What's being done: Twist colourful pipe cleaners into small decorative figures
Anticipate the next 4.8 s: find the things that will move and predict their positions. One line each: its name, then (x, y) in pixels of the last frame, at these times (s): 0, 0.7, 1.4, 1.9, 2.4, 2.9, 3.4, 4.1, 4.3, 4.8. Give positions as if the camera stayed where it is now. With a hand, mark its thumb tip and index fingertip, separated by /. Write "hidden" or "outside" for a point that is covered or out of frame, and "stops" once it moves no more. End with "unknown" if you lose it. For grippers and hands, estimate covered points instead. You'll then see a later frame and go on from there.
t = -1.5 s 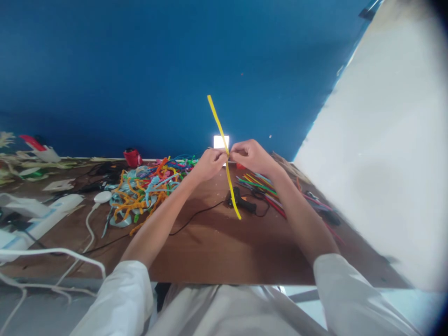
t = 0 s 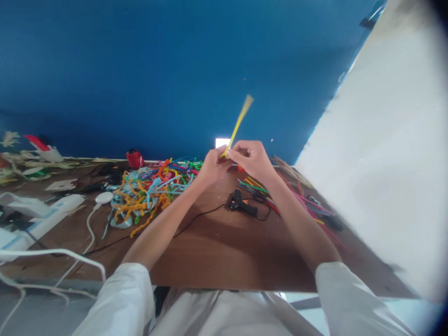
yellow pipe cleaner figure: (228, 151) (233, 154) (231, 154) (228, 154) (221, 144) (224, 152) (223, 148) (221, 146) (221, 144) (226, 160)
left hand: (239, 159)/(231, 159) (237, 157)/(234, 154) (234, 154)/(228, 152) (233, 153)/(224, 155) (226, 145)/(219, 141) (229, 147)/(229, 158) (227, 148)/(226, 155) (224, 145)/(220, 154) (222, 142)/(219, 151) (230, 158)/(217, 165)
right hand: (228, 152)/(231, 160) (234, 156)/(238, 162) (237, 152)/(239, 159) (238, 149)/(237, 147) (229, 152)/(235, 163) (235, 152)/(237, 160) (231, 158)/(234, 162) (228, 159)/(230, 163) (226, 157)/(230, 164) (237, 165)/(239, 166)

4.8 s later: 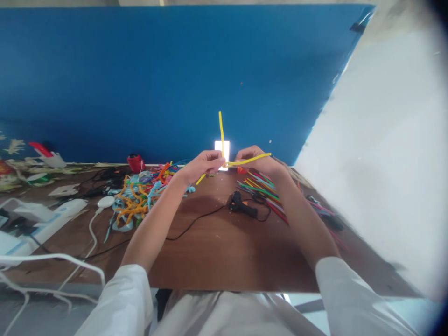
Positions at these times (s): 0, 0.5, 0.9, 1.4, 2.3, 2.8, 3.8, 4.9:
yellow pipe cleaner figure: (225, 162) (228, 180) (221, 157) (216, 146) (222, 146) (225, 149) stops
left hand: (227, 160)/(216, 167) (224, 188)/(218, 190) (226, 163)/(222, 171) (217, 145)/(214, 151) (225, 148)/(223, 150) (227, 151)/(223, 151) (229, 152)/(229, 149) (225, 147)/(223, 150)
right hand: (235, 167)/(237, 167) (232, 176)/(232, 180) (224, 160)/(225, 165) (226, 159)/(226, 162) (227, 151)/(223, 153) (229, 152)/(224, 155) (228, 157)/(228, 162) (229, 153)/(225, 151)

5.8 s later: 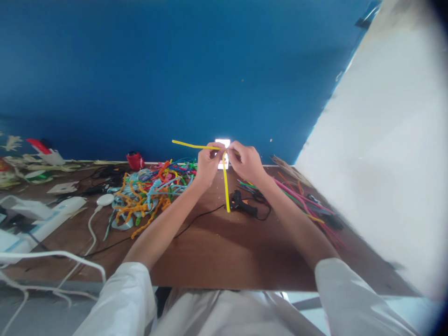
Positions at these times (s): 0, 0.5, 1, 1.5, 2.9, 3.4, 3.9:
yellow pipe cleaner figure: (223, 153) (226, 154) (230, 154) (227, 148) (226, 143) (220, 144) (220, 145)
left hand: (226, 148)/(225, 150) (229, 149)/(227, 151) (235, 150)/(231, 153) (229, 147)/(226, 147) (225, 146)/(225, 146) (218, 141)/(220, 152) (216, 144)/(220, 152)
right hand: (230, 152)/(227, 156) (231, 152)/(231, 157) (233, 155)/(234, 161) (234, 152)/(230, 152) (228, 148)/(223, 145) (227, 155)/(220, 148) (224, 157)/(219, 149)

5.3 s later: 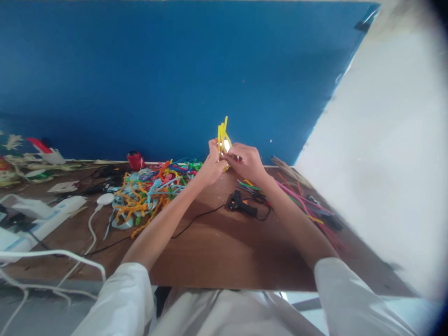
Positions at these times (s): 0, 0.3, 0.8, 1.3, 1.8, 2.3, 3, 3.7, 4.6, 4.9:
yellow pipe cleaner figure: (223, 140) (225, 143) (225, 146) (229, 149) (223, 165) (224, 163) (230, 160) (221, 160) (225, 158) (231, 161)
left hand: (224, 163)/(225, 144) (234, 168)/(232, 148) (228, 166)/(229, 165) (222, 168)/(223, 166) (225, 170)/(226, 170) (232, 163)/(230, 161) (222, 151)/(221, 155) (238, 169)/(239, 142) (232, 158)/(224, 167) (230, 172)/(234, 173)
right hand: (223, 157)/(228, 161) (225, 155)/(226, 161) (228, 153)/(223, 158) (227, 166)/(210, 154) (229, 164)/(220, 157) (228, 167)/(231, 164) (240, 166)/(243, 171) (230, 160)/(227, 169) (251, 151)/(246, 144) (234, 163)/(233, 165)

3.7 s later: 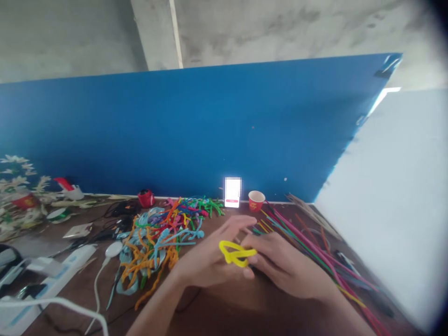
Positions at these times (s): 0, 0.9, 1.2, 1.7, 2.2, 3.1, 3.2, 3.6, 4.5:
yellow pipe cleaner figure: (236, 253) (239, 227) (246, 233) (247, 228) (251, 230) (242, 244) (242, 239) (247, 237) (248, 222)
left hand: (258, 282)/(256, 224) (247, 230)/(238, 239) (245, 245)/(250, 244) (246, 236)/(239, 243) (247, 236)/(247, 244) (253, 226)/(253, 235) (250, 226)/(251, 235) (253, 228)/(260, 228) (247, 217)/(244, 234)
right hand: (247, 256)/(243, 263) (271, 241)/(263, 220) (250, 241)/(249, 243) (256, 235)/(248, 220) (262, 233)/(250, 223) (253, 229)/(247, 235) (250, 229)/(244, 233) (259, 225)/(251, 223) (254, 217)/(254, 219)

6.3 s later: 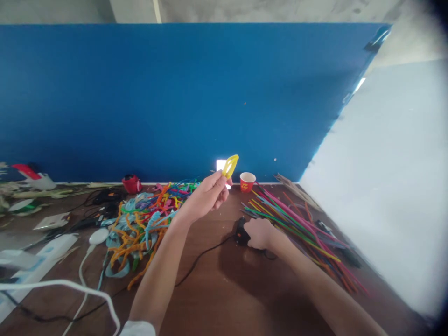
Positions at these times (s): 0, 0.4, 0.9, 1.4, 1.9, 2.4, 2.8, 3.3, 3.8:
yellow pipe cleaner figure: (230, 168) (228, 168) (224, 163) (231, 167) (235, 165) (239, 170) (241, 170) stops
black hot glue gun: (242, 233) (243, 231) (252, 191) (284, 169) (282, 181) (274, 189) stops
left hand: (229, 176)/(230, 187) (224, 176)/(226, 190) (223, 173)/(218, 188) (220, 175)/(217, 190) (228, 174)/(226, 188) (231, 175)/(227, 192) (233, 176)/(228, 193) stops
right hand: (251, 243)/(248, 234) (253, 241)/(253, 237) (265, 189)/(262, 188) (287, 191)/(282, 182) (266, 194)/(262, 192) (259, 196)/(259, 187) (257, 197)/(258, 191) stops

